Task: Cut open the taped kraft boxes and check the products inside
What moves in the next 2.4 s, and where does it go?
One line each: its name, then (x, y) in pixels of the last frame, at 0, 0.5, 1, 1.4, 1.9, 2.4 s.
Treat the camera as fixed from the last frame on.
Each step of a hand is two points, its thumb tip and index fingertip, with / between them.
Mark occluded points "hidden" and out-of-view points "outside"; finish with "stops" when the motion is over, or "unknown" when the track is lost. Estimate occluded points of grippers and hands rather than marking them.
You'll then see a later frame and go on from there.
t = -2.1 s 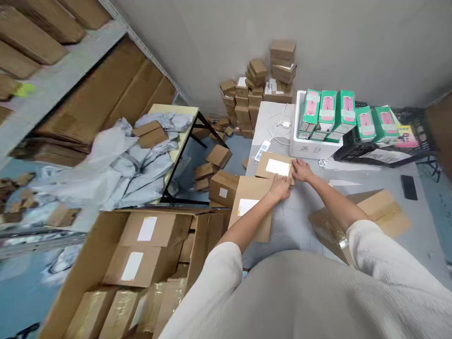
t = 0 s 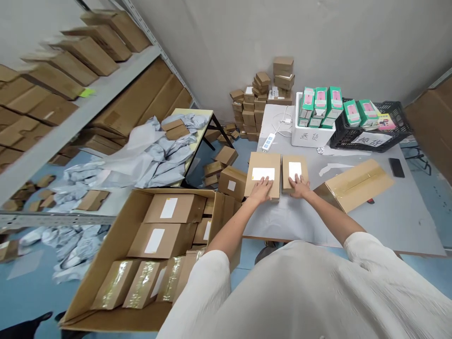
long taped kraft box: (355, 186) (355, 186) (353, 188) (346, 183) (348, 182) (355, 183)
left hand: (270, 200)/(274, 181) (277, 196)/(280, 181) (312, 192)/(315, 178) (333, 188)/(325, 176) (329, 181)/(325, 168) (335, 175)/(326, 160)
right hand: (289, 196)/(289, 178) (288, 191)/(290, 178) (315, 178)/(318, 167) (356, 174)/(360, 164) (365, 174)/(372, 169) (375, 180)/(382, 170)

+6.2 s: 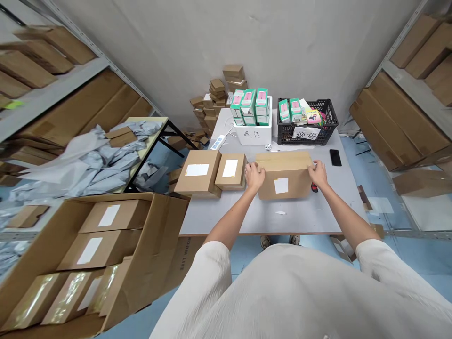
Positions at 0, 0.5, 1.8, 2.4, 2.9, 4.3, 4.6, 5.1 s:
long taped kraft box: (284, 175) (285, 181) (284, 183) (285, 182) (284, 182) (267, 175) (286, 172) (288, 174)
left hand: (261, 169)/(258, 165) (265, 174)/(260, 163) (263, 180)/(263, 176) (266, 201)/(269, 191) (292, 194)/(289, 182) (291, 192)/(294, 170) (296, 187)/(296, 165) (301, 187)/(302, 169)
right hand: (308, 166)/(312, 161) (304, 172)/(306, 162) (309, 174)/(309, 170) (308, 193)/(309, 182) (309, 192)/(307, 186) unknown

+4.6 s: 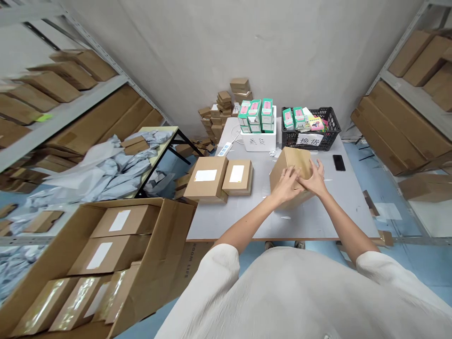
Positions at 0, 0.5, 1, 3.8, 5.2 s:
long taped kraft box: (292, 176) (294, 178) (282, 179) (290, 187) (286, 181)
left hand: (302, 190)/(301, 169) (306, 191)/(308, 173) (287, 183)/(285, 167) (273, 174)/(267, 163) (265, 189)/(264, 180)
right hand: (296, 178)/(308, 159) (308, 178)/(314, 158) (304, 186)/(303, 179) (309, 172)/(314, 164) unknown

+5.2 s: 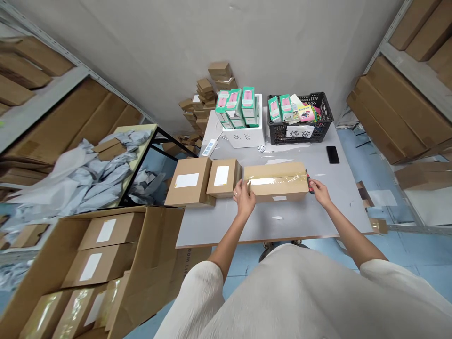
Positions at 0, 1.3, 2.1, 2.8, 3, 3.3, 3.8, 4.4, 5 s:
red and black utility knife: (309, 182) (314, 181) (286, 177) (246, 183) (244, 183) (241, 183) (244, 183) (249, 183) (271, 179)
left hand: (252, 192)/(251, 181) (263, 192)/(262, 184) (264, 193)/(268, 185) (265, 193)/(265, 184) (266, 193)/(265, 183) (265, 192)/(265, 183) (264, 193)/(265, 183) stops

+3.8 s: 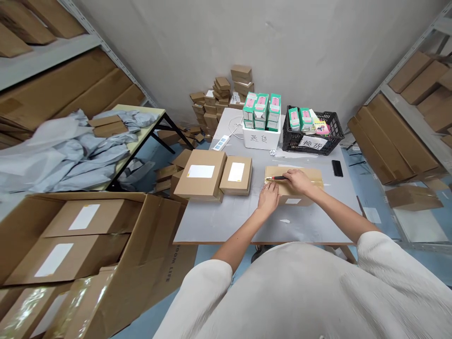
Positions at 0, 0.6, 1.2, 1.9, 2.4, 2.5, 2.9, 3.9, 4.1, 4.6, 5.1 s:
red and black utility knife: (281, 178) (287, 178) (302, 178) (317, 179) (331, 181) (331, 181) (333, 181) (336, 178) (336, 179) (332, 178) (339, 184)
left hand: (279, 194)/(280, 185) (279, 195)/(279, 186) (276, 194)/(278, 186) (274, 194)/(275, 186) (273, 194)/(274, 187) (273, 194)/(274, 187) (299, 196)/(302, 183) (303, 199)/(305, 185) stops
right hand: (285, 179)/(285, 179) (289, 178)/(290, 179) (304, 178)/(303, 180) (318, 180)/(316, 182) (331, 183)/(329, 183) (332, 183)/(330, 183) (332, 184)/(329, 183) (334, 182)/(330, 182) (333, 182)/(330, 183) (328, 181)/(328, 182) (333, 188)/(335, 191)

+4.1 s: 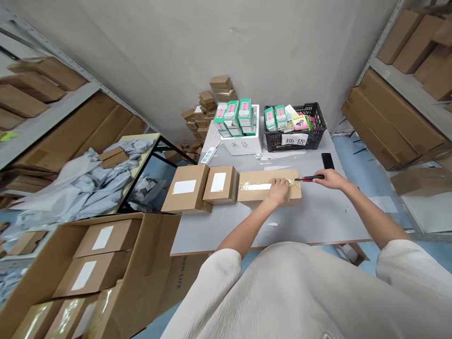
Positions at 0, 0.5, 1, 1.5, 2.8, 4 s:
red and black utility knife: (311, 178) (307, 178) (312, 183) (320, 185) (310, 186) (278, 172)
left hand: (287, 201)/(289, 185) (286, 202)/(289, 185) (286, 202)/(288, 185) (289, 192)/(289, 178) (288, 182)/(287, 171) (269, 198)/(269, 187)
right hand: (314, 180)/(314, 180) (310, 180)/(311, 180) (313, 187)/(318, 189) (319, 188)/(323, 191) (313, 190)/(309, 184) (281, 176)/(280, 172)

